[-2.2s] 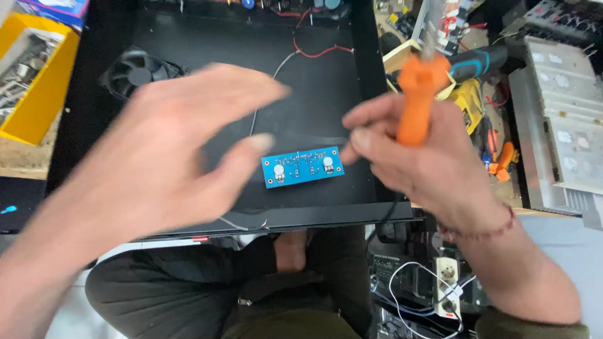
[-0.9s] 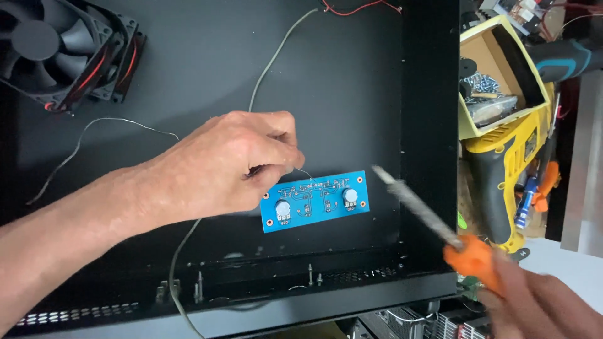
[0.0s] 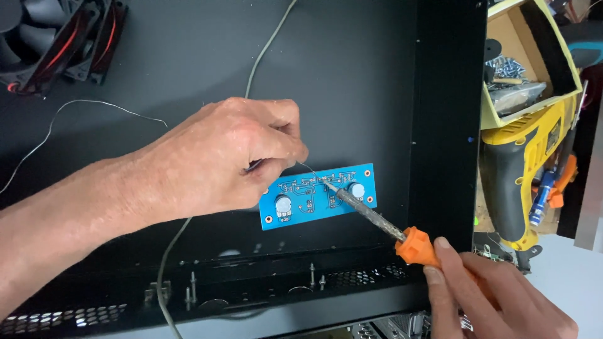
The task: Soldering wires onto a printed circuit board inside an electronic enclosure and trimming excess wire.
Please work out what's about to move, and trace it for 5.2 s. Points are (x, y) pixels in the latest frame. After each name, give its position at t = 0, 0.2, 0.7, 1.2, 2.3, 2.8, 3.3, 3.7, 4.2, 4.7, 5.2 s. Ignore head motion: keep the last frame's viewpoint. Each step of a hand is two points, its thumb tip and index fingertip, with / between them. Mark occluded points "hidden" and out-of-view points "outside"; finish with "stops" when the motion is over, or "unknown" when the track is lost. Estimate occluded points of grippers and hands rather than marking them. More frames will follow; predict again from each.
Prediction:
left hand: (272, 151)/(297, 171) (276, 153)/(298, 172) (276, 153)/(296, 175) (276, 154)/(293, 178) (278, 156)/(299, 174) (280, 147)/(301, 170) (278, 156)/(298, 174) stops
right hand: (429, 280)/(436, 246) (427, 275)/(434, 241) (424, 270)/(434, 242) (422, 268)/(432, 240) (422, 264)/(431, 240) (426, 267)/(435, 242) (421, 267)/(431, 242) stops

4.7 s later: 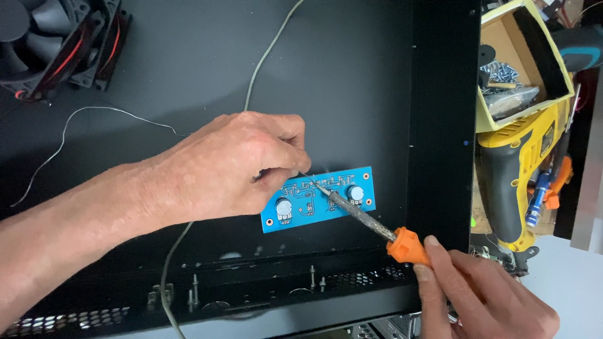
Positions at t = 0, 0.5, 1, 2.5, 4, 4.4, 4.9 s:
orange-handled soldering iron: (405, 246) (405, 246) (406, 247) (406, 246) (474, 243) (473, 163) (508, 199)
thin silver solder wire: (171, 128) (175, 130) (174, 129) (173, 127) (101, 122) stops
grey insulated cable: (247, 105) (247, 105) (247, 105) (247, 105) (247, 105) (249, 188) (234, 184)
left hand: (286, 165)/(302, 180) (284, 164)/(302, 182) (285, 166)/(301, 184) (287, 160)/(303, 177) outside outside outside
right hand: (421, 270)/(430, 245) (421, 271)/(429, 245) (421, 271)/(428, 244) (420, 270)/(429, 243) (484, 270)/(492, 241) (446, 226)/(438, 224) (469, 244)/(467, 244)

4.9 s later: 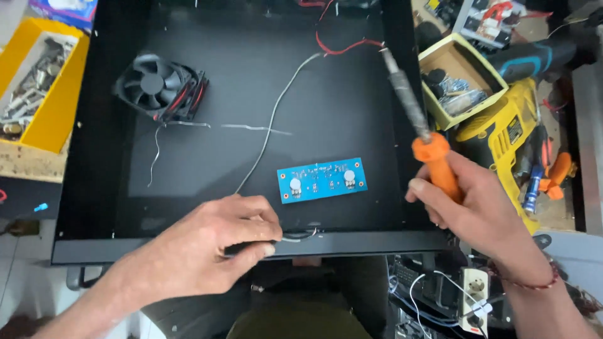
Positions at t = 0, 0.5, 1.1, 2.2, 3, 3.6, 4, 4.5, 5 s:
orange-handled soldering iron: (432, 150) (462, 172) (448, 258) (411, 247) stops
thin silver solder wire: (193, 124) (193, 124) hidden (176, 222) (196, 210) (196, 209) (198, 208) stops
left hand: (272, 250)/(277, 253) (266, 167)/(276, 160) (253, 172)/(258, 173) (250, 233)/(287, 235) (270, 225)/(300, 231) (273, 227)/(302, 230) (279, 226)/(301, 230) (277, 225)/(302, 231) (273, 225)/(302, 231)
right hand: (413, 184)/(416, 189) (439, 203)/(440, 199) (459, 279)/(466, 242) (429, 259)/(425, 235) (424, 255)/(420, 232) stops

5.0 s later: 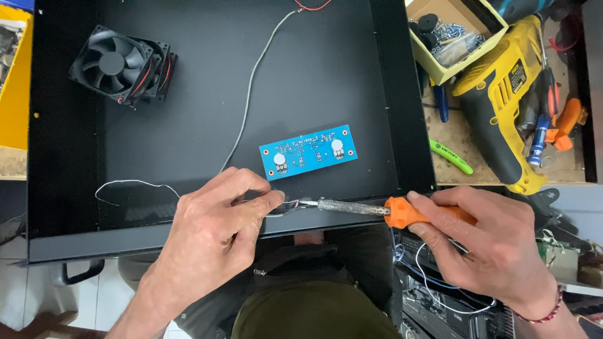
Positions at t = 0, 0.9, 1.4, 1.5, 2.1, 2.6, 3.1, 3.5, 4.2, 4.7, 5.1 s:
orange-handled soldering iron: (399, 213) (404, 213) (416, 235) (414, 246) (405, 291) (387, 286) (383, 289) (382, 289) stops
thin silver solder wire: (167, 186) (170, 194) (166, 197) (163, 204) (157, 209) (163, 208) (170, 207) (170, 205) stops
left hand: (246, 201)/(279, 204) (262, 209)/(283, 211) (259, 210)/(279, 214) (260, 213)/(278, 219) (248, 219)/(270, 223) (262, 213)/(271, 226) (260, 221)/(279, 223) (253, 227)/(273, 236) stops
right hand: (418, 221)/(410, 197) (422, 225)/(418, 201) (439, 258)/(442, 228) (443, 280)/(440, 240) (427, 333)/(426, 294) (410, 333)/(403, 298) (406, 325)/(402, 298) (407, 324)/(401, 296) (406, 325)/(397, 309) (405, 321)/(398, 297) (405, 316)/(398, 297)

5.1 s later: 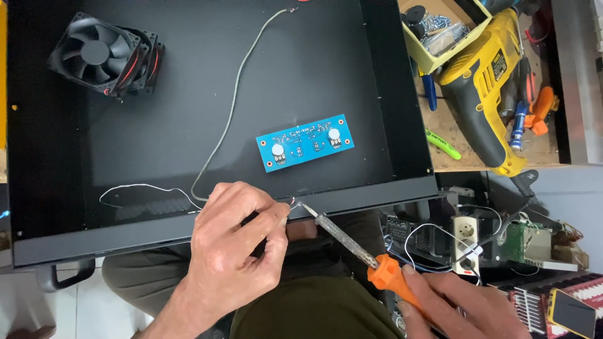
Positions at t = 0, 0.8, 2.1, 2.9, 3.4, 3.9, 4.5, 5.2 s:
orange-handled soldering iron: (384, 272) (381, 273) (382, 272) (483, 218) outside hidden hidden hidden
thin silver solder wire: (179, 190) (179, 189) (180, 191) (177, 197) (143, 164) (115, 135) (128, 147) (128, 147)
green-handled wire cutters: (441, 144) (441, 144) (441, 144) (441, 144) (441, 144) (441, 144) (430, 146) (477, 165)
left hand: (267, 214)/(284, 220) (265, 217)/(281, 226) (268, 208)/(278, 228) (266, 214)/(273, 217) (251, 211)/(251, 208) (105, 144)/(111, 139) (155, 155)/(163, 114) (253, 216)/(264, 219)
right hand: (413, 295)/(405, 277) (408, 300)/(400, 279) (409, 300)/(401, 285) (493, 257)/(518, 234) outside unknown

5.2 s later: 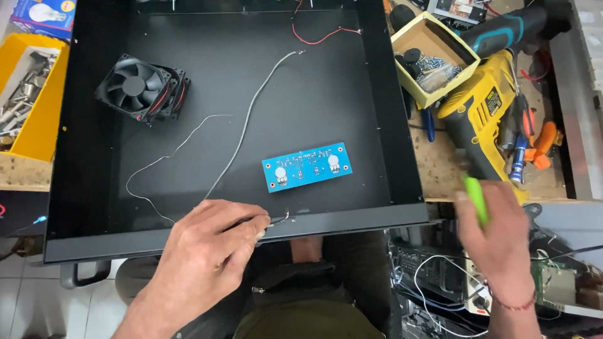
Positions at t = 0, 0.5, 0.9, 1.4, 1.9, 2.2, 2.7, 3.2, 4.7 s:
grey insulated cable: (234, 157) (250, 159) (239, 159) (220, 170) (219, 167) (218, 168) (219, 167) (219, 167) (230, 169)
green-handled wire cutters: (474, 193) (486, 255) (339, 289) (326, 279) (325, 275) (324, 274) (322, 273) (322, 272) (332, 284)
left hand: (253, 226)/(263, 230) (252, 227)/(256, 229) (278, 254)/(276, 260) (263, 257)/(265, 263) (264, 255)/(265, 260) (263, 253)/(266, 257) (262, 254)/(265, 262) (262, 252)/(265, 260) (250, 254)/(264, 270)
right hand: (462, 198)/(466, 205) (460, 269)/(442, 250) (331, 300)/(321, 296) (318, 289)/(308, 284) (318, 283)/(310, 277) (316, 283)/(310, 278) (315, 281)/(306, 278) (314, 279)/(305, 279) (326, 291)/(316, 284)

